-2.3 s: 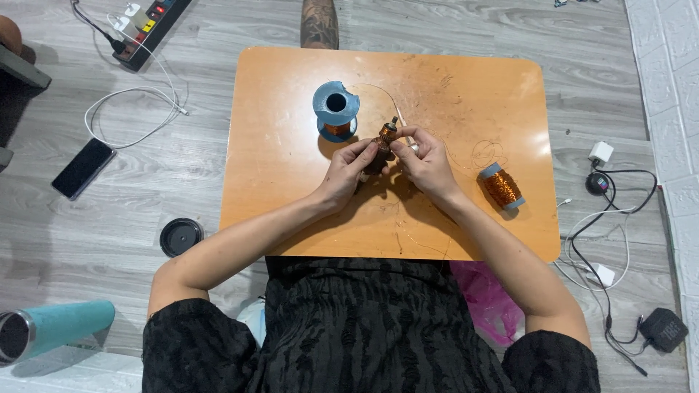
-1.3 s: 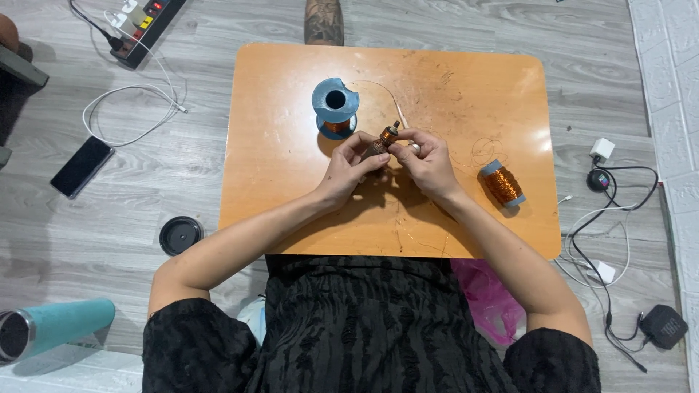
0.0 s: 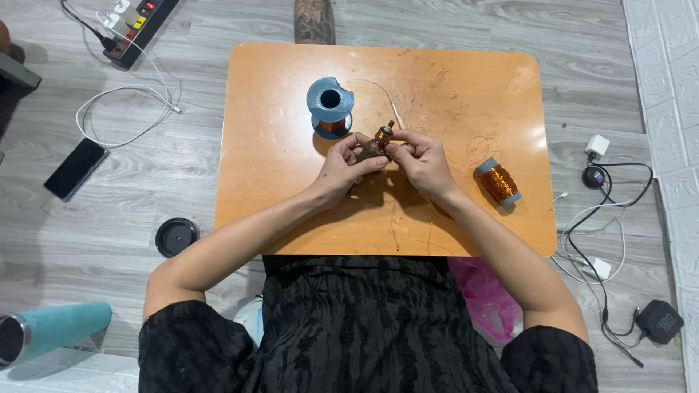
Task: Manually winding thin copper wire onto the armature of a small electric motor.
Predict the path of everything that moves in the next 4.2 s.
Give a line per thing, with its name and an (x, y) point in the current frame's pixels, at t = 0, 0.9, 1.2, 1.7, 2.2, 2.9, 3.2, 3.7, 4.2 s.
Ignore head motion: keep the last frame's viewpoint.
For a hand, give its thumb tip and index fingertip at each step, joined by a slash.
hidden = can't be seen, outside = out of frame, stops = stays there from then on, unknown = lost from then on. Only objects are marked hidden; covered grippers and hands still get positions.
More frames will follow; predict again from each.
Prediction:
left hand: (385, 160)/(379, 147) (364, 136)/(379, 146) (368, 140)/(381, 146) (372, 140)/(385, 139) (363, 132)/(379, 146) (389, 155)/(382, 139) (376, 144)/(377, 133) (362, 136)/(378, 139) (387, 166)/(385, 154)

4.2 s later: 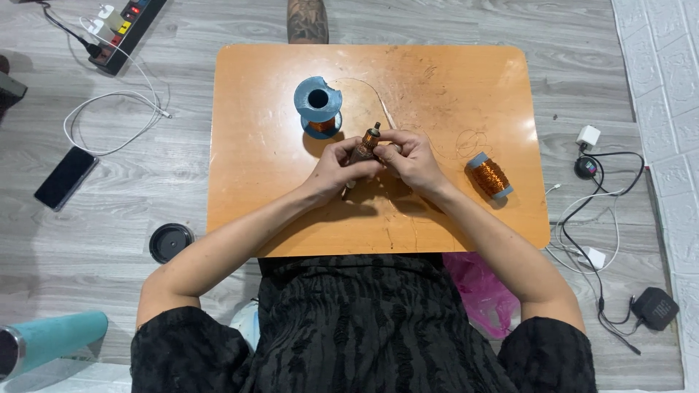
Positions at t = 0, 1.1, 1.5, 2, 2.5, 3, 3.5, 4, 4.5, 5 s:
left hand: (377, 165)/(376, 153) (360, 137)/(377, 137) (355, 133)/(376, 154) (352, 136)/(367, 134) (354, 141)/(358, 137) (375, 161)/(366, 138) (370, 152)/(373, 146) (360, 136)/(373, 139) (381, 158)/(371, 126) (367, 149)/(371, 129)
right hand: (377, 146)/(368, 136) (382, 137)/(382, 133) (380, 144)/(373, 131) (373, 145)/(369, 134) (382, 138)/(380, 140) (379, 139)/(373, 129) (383, 141)/(373, 130) (385, 147)/(378, 132) (385, 140)/(384, 131) (387, 137)/(385, 134)

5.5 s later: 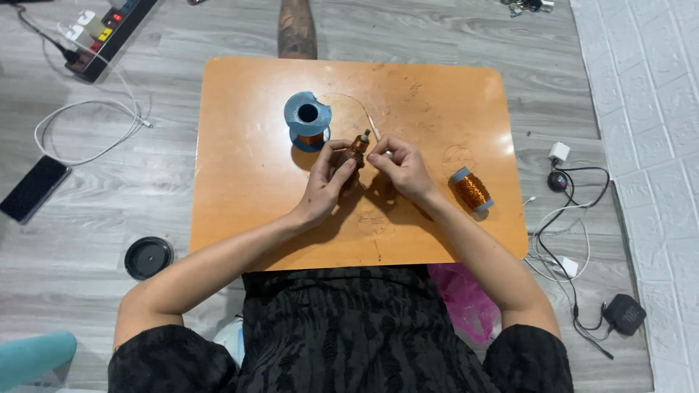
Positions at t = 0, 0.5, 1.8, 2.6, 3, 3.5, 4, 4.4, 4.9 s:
small motor armature: (352, 160) (350, 172) (341, 171) (345, 173) (346, 173) (312, 165) (47, 197) (29, 211) (253, 162)
thin copper wire strand: (368, 157) (368, 165) (370, 150) (366, 156) (363, 180) (397, 128) (416, 112) (411, 114) (428, 115)
left hand: (349, 160)/(354, 145) (351, 163)/(356, 161) (342, 161)/(342, 162) (345, 165)/(345, 166) (346, 165)/(349, 165) (309, 153)/(308, 149) (11, 188)/(39, 175) outside/(16, 188) (249, 139)/(247, 140)
right hand: (370, 157)/(371, 158) (371, 166)/(372, 168) (382, 148)/(375, 145) (375, 155)/(368, 150) (364, 183)/(366, 172) (400, 129)/(401, 120) (420, 116)/(416, 110) (419, 116)/(410, 118) (431, 120)/(430, 113)

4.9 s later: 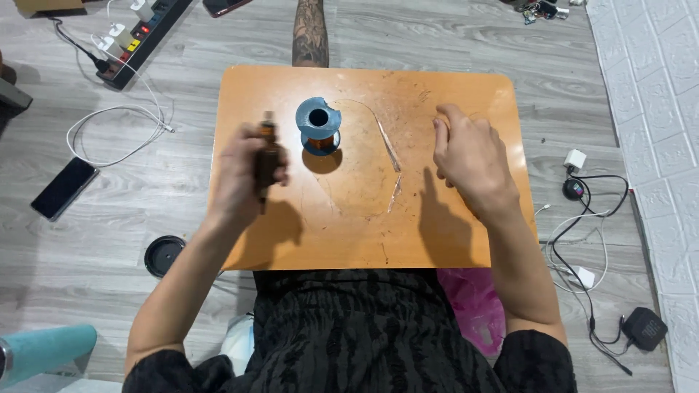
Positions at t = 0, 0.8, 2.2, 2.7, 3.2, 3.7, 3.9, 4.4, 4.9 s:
small motor armature: (265, 160) (349, 153) (372, 176) (367, 173) (361, 161) (359, 161) (369, 176) (369, 170) (363, 162)
thin copper wire strand: (436, 118) (363, 150) (376, 154) (378, 153) (374, 159) (378, 158) (380, 160) (383, 156) (381, 164)
left hand: (262, 138)/(260, 139) (347, 143)/(351, 144) (375, 185)/(380, 168) (376, 181)/(371, 158) (372, 168)/(368, 153) (377, 162)/(366, 148) (384, 179)/(380, 162) (376, 174)/(377, 160) (377, 164)/(370, 150)
right hand: (439, 122)/(438, 116) (371, 148)/(367, 144) (375, 156)/(376, 149) (389, 144)/(373, 142) (389, 161)/(378, 159) (392, 157)/(382, 165) (390, 162)/(381, 166) (383, 155)/(380, 156) (386, 167)/(383, 168)

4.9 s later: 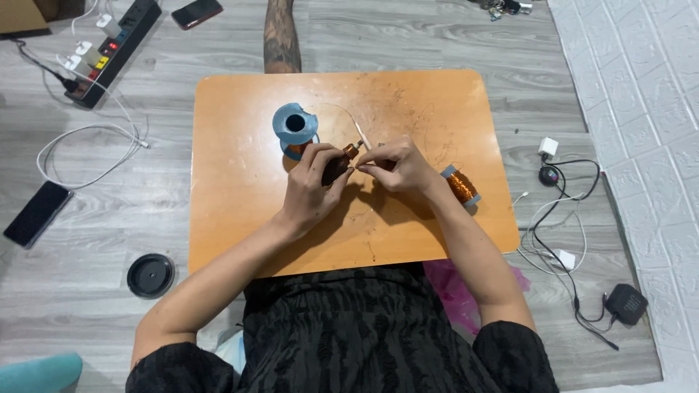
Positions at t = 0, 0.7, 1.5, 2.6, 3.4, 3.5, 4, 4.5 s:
small motor armature: (337, 165) (353, 175) (337, 159) (351, 173) (336, 167) (336, 169) (336, 156) (335, 161)
left hand: (352, 166)/(343, 153) (358, 178)/(358, 170) (342, 162)/(339, 143) (353, 175)/(357, 162) (338, 166)/(346, 153) (342, 166)/(344, 152) (346, 161)/(338, 142) (344, 163)/(336, 146)
right hand: (361, 168)/(358, 170) (361, 157)/(357, 157) (359, 158)/(355, 163) (360, 154)/(356, 152) (351, 159)/(345, 158) (350, 157)/(347, 160) (353, 162)/(350, 162) (355, 162)/(354, 165)

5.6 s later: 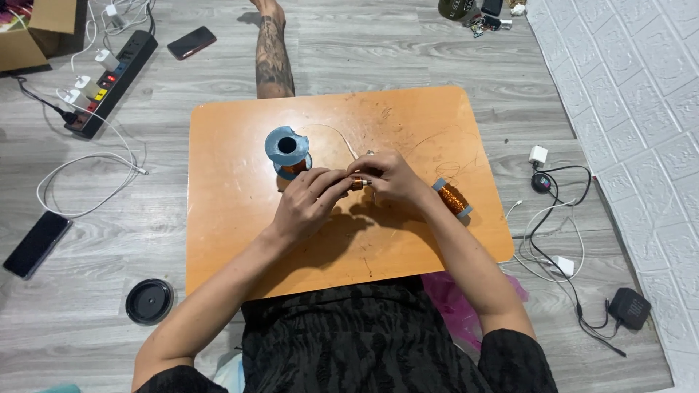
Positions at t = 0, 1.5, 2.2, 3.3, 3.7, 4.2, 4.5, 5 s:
small motor armature: (348, 184) (342, 183) (333, 172) (324, 178) (323, 179) (329, 173) (332, 174) (336, 178)
left hand: (349, 183)/(354, 176) (341, 183)/(338, 187) (330, 169)/(330, 163) (335, 177)/(329, 162) (339, 179)/(328, 160) (339, 175)/(334, 156) (343, 186)/(334, 159) (345, 186)/(341, 158)

